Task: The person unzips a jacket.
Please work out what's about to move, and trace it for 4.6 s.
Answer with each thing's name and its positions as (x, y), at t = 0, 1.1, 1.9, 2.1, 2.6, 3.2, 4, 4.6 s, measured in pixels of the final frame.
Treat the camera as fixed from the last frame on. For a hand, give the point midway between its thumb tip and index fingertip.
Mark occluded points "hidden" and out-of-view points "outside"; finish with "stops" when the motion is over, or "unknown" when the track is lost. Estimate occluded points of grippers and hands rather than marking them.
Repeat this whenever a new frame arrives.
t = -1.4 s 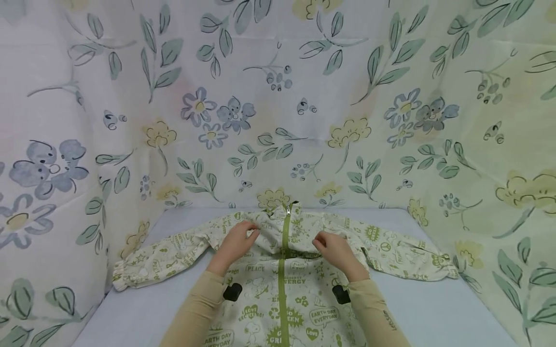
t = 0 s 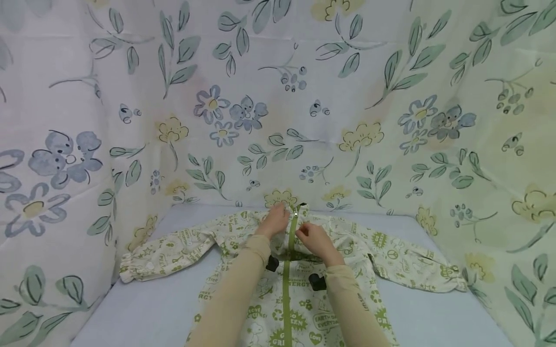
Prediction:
right hand: (296, 235) (295, 222) (292, 222) (293, 221) (292, 225) (290, 229) (289, 236) (288, 238)

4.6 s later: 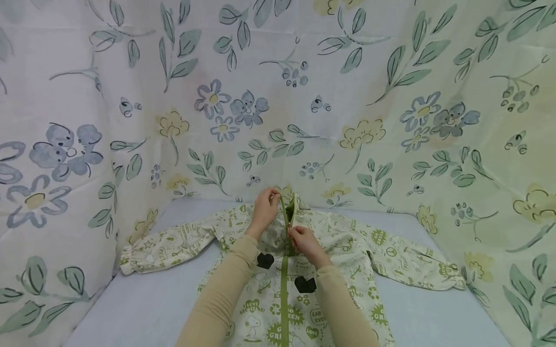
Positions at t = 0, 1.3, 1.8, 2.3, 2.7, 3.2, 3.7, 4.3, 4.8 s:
left hand: (279, 195) (269, 193) (267, 190) (263, 185) (261, 184) (256, 185) (286, 207) (290, 228) (287, 220)

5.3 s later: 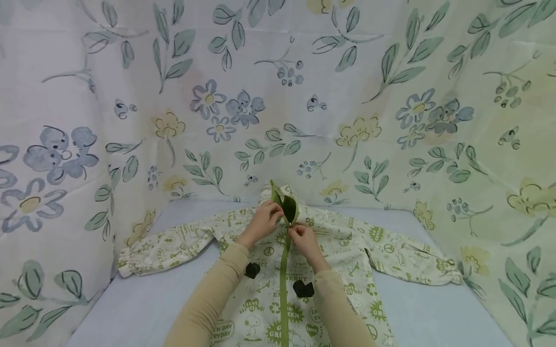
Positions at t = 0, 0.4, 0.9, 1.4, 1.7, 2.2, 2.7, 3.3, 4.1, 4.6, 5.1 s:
left hand: (283, 214) (279, 211) (278, 208) (276, 205) (274, 204) (269, 203) (267, 202) (267, 201) (264, 198) stops
right hand: (289, 235) (287, 238) (286, 241) (284, 245) (284, 247) (284, 251) (284, 255) (284, 258) (284, 263) (284, 267) (285, 272)

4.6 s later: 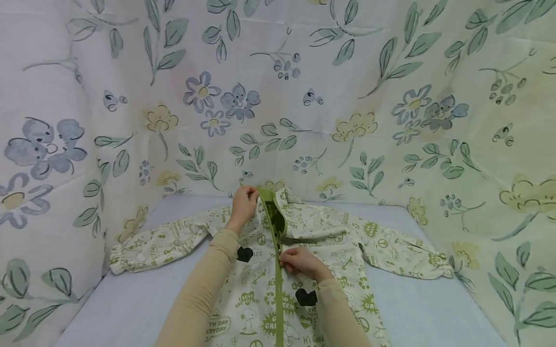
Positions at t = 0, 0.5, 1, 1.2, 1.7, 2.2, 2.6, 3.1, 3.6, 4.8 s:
left hand: (257, 193) (256, 193) (254, 193) (253, 192) (248, 192) (254, 197) (286, 233) (282, 239) (280, 238) (276, 235)
right hand: (280, 264) (280, 269) (281, 275) (281, 277) (282, 273) (284, 262) (285, 258) (287, 253) (287, 253) (283, 271)

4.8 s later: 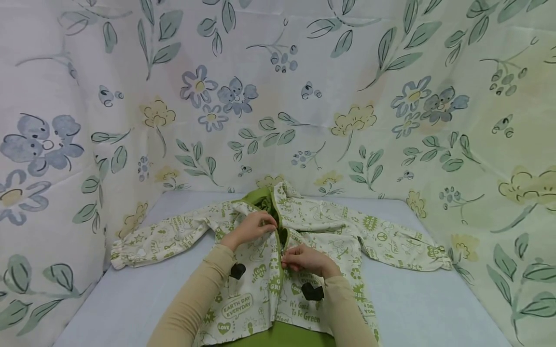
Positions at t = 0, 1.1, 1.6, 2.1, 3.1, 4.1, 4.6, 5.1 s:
left hand: (275, 230) (271, 226) (268, 226) (266, 225) (262, 222) stops
right hand: (282, 265) (283, 272) (283, 275) (285, 279) (286, 282) (291, 286) stops

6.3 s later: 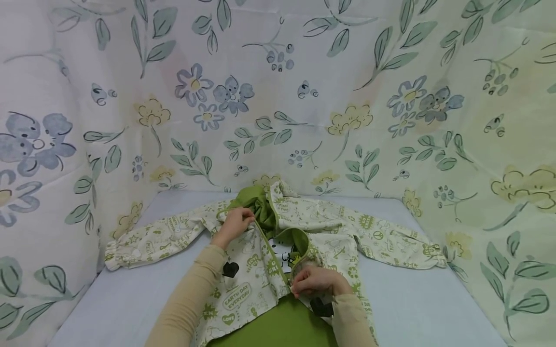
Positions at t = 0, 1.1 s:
right hand: (294, 296) (299, 307)

